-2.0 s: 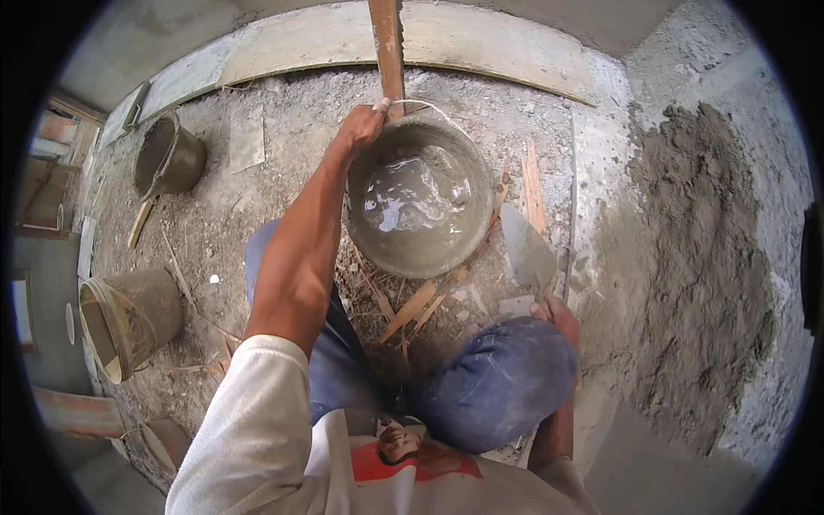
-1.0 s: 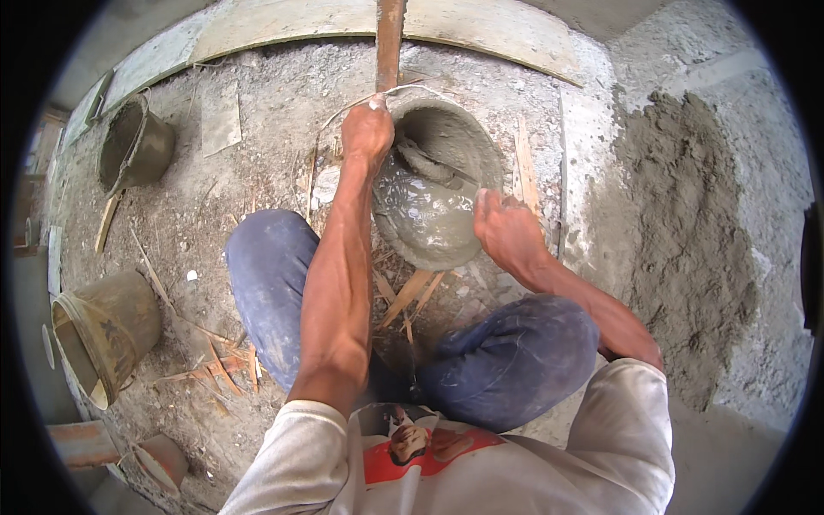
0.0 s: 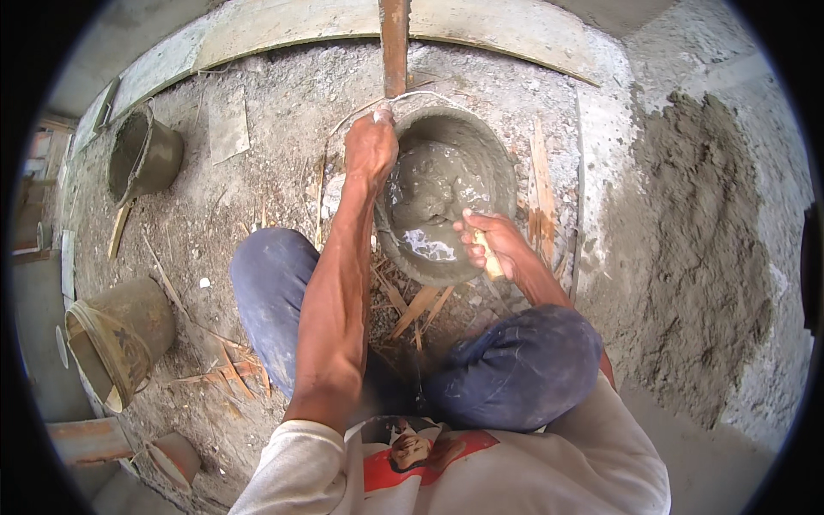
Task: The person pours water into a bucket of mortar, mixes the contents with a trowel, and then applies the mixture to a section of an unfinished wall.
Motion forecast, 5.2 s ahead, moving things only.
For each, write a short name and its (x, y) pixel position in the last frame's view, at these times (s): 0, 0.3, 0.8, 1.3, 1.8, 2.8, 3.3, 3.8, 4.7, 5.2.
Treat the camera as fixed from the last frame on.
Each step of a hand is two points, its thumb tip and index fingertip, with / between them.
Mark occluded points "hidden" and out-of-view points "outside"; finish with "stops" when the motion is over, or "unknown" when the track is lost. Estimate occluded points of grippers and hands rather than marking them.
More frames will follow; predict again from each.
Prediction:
steel trowel with wooden handle: (463, 215) (480, 208) (459, 239) (465, 251) (497, 226) (433, 178) (461, 182) (446, 216) (475, 177) (513, 169)
left hand: (384, 109)/(388, 131) (387, 109)/(388, 129) (404, 106)/(404, 124) (401, 105)/(399, 124) (398, 105)/(397, 127) (389, 104)/(391, 127) (407, 106)/(407, 125) (405, 109)/(404, 127) (403, 107)/(403, 128) (391, 108)/(392, 128)
right hand: (466, 214)/(459, 227) (507, 214)/(499, 235) (474, 240)/(492, 258) (491, 264)/(506, 260) (540, 243)/(533, 231) (474, 197)/(472, 183) (476, 193)/(489, 196) (446, 227)/(463, 242) (497, 200)/(505, 196) (541, 197)/(549, 199)

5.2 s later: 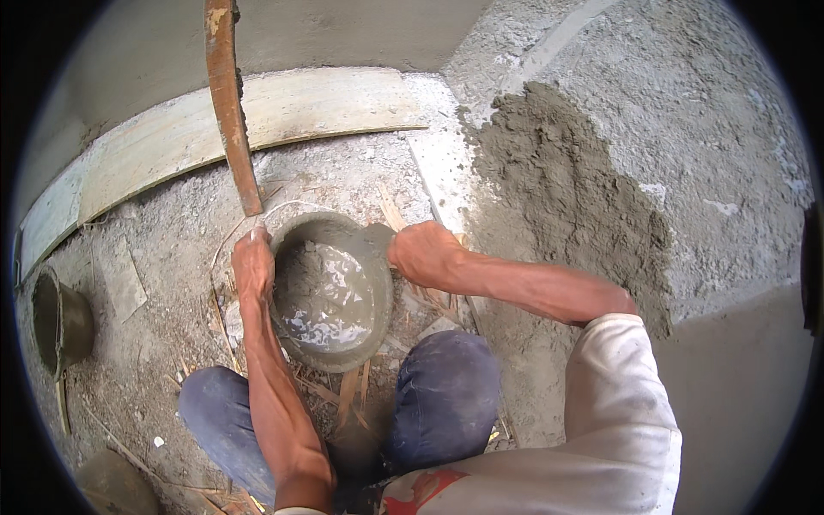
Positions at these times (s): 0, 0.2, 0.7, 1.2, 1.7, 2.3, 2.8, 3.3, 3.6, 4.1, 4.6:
steel trowel with wooden handle: (376, 245) (380, 284) (353, 323) (358, 343) (372, 303) (340, 313) (328, 288) (361, 291) (345, 308) (364, 306) (344, 335)
left hand: (260, 228)/(266, 246) (273, 225)/(277, 243) (273, 221)/(280, 239) (272, 220)/(277, 238) (275, 219)/(282, 236) (275, 219)/(279, 237) (269, 224)/(273, 242) (272, 220)/(277, 235) (263, 234)/(270, 252) (273, 218)/(281, 236) (277, 224)/(281, 241)
right hand: (408, 258)/(416, 255) (404, 300)/(411, 294) (363, 334)/(385, 336) (376, 345)/(383, 351) (398, 305)/(400, 320) (347, 328)/(365, 322) (343, 295)/(340, 313) (386, 287)/(384, 288) (375, 316)/(377, 309) (387, 317)/(395, 306) (357, 348)/(364, 347)

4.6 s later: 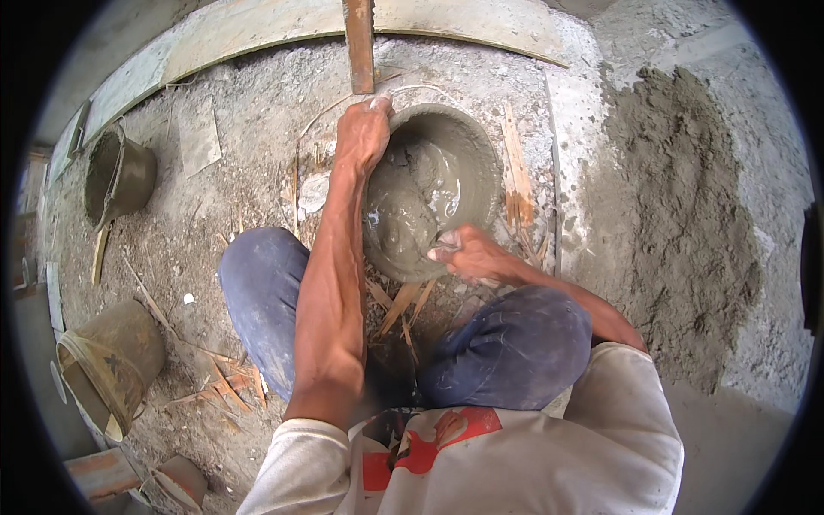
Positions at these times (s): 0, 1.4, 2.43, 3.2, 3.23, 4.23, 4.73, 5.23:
round mortar bucket with white wire handle: (430, 192) (437, 188) (407, 192) (424, 186) (421, 187) (423, 186) (403, 190) (415, 187)
steel trowel with wooden handle: (422, 237) (468, 220) (524, 125) (579, 239) (557, 233) (415, 213) (549, 139) (664, 291)
left hand: (385, 100)/(384, 121) (395, 92)/(394, 114) (352, 99)/(354, 124) (373, 90)/(374, 116) (372, 91)/(371, 117) (371, 98)/(373, 117) (345, 101)/(349, 124) (363, 101)/(369, 126)
right hand: (431, 254)/(438, 256) (484, 229)/(494, 218) (566, 178)/(555, 175) (571, 262)/(562, 267) (556, 262)/(550, 264) (447, 245)/(454, 226) (590, 196)/(580, 184) (660, 301)/(651, 305)

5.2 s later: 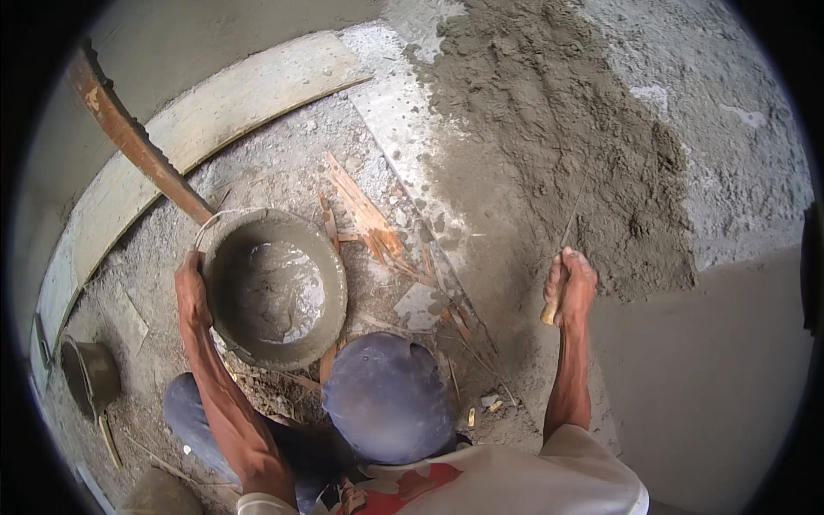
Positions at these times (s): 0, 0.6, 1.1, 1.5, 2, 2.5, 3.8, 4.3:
round mortar bucket with white wire handle: (274, 288) (292, 287) (284, 281) (278, 290) (269, 293) (285, 288) (276, 291) (289, 279)
steel trowel with wooden handle: (568, 234) (319, 289) (294, 318) (268, 216) (587, 108) (307, 248) (360, 56) (493, 109)
left hand: (198, 246)/(213, 262) (218, 233)/(233, 245) (207, 239)/(222, 252) (195, 252)/(207, 267) (188, 255)/(202, 272) (211, 237)/(226, 251) (194, 252)/(204, 271) (206, 238)/(214, 259)
right hand: (570, 248)/(563, 257) (348, 301)/(342, 288) (326, 336)/(329, 312) (330, 230)/(335, 211) (588, 137)/(573, 146) (343, 273)/(340, 256) (415, 68)/(413, 84) (506, 117)/(499, 135)

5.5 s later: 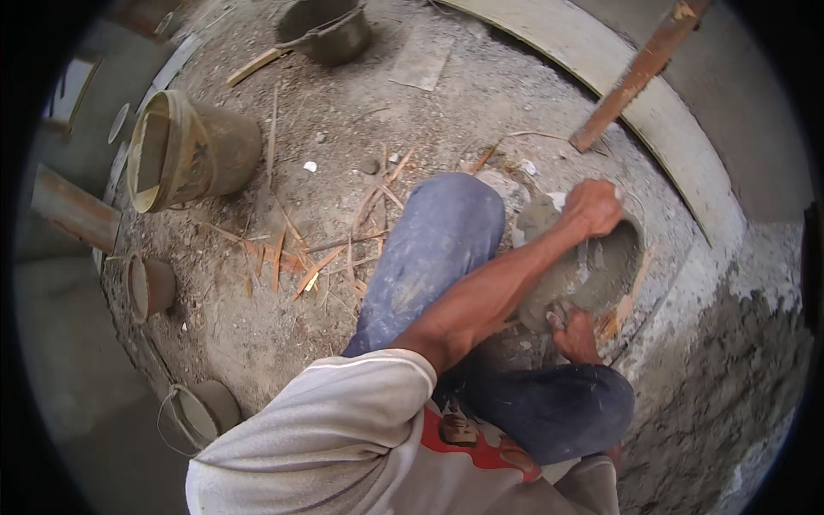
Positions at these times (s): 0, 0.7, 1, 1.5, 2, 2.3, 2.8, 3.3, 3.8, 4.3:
round mortar bucket with white wire handle: (582, 264) (563, 251) (561, 244) (579, 266) (583, 277) (583, 273) (572, 257) (570, 252) (580, 275) (585, 279)
steel trowel with wooden handle: (554, 303) (621, 285) (746, 405) (612, 381) (569, 277) (533, 285) (627, 281) (731, 489) (604, 299) (590, 282)
left hand: (621, 198)/(606, 207) (583, 155)/(572, 173) (578, 146)/(564, 162) (614, 178)/(591, 193) (620, 196)/(602, 205) (614, 186)/(596, 197) (590, 160)/(575, 177) (587, 157)/(567, 171) (620, 190)/(593, 198) (626, 200)/(605, 208)
right hand: (553, 317)/(558, 306) (613, 328)/(621, 315) (727, 434)/(719, 432) (589, 404)/(587, 401) (559, 303)/(566, 290) (536, 308)/(546, 298) (621, 323)/(629, 313) (726, 480)/(720, 477) (591, 344)/(601, 337) (601, 316)/(601, 317)

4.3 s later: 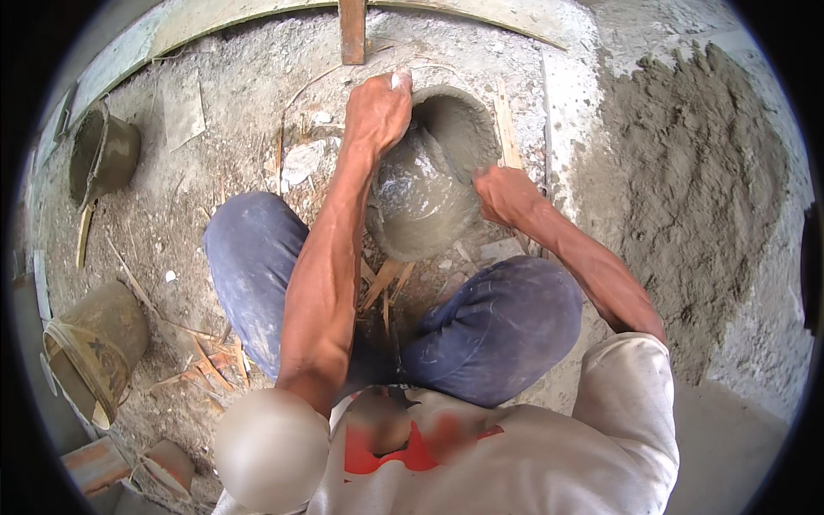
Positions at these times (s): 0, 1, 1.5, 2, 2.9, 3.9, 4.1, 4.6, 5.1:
steel trowel with wooden handle: (451, 167) (450, 193) (399, 210) (410, 168) (446, 169) (385, 200) (403, 172) (435, 195) (419, 206)
left hand: (407, 73)/(399, 97) (407, 74)/(401, 99) (402, 72)/(393, 101) (392, 72)/(382, 100) (399, 71)/(392, 97) (397, 73)/(388, 101) (398, 72)/(391, 100) (413, 75)/(401, 97) (413, 72)/(404, 98)
right hand: (487, 188)/(489, 189) (480, 213)/(485, 210) (408, 229)/(411, 233) (438, 180)/(421, 187) (478, 193)/(474, 179) (395, 221)/(395, 224) (417, 185)/(402, 196) (469, 200)/(470, 200) (438, 233)/(443, 219)

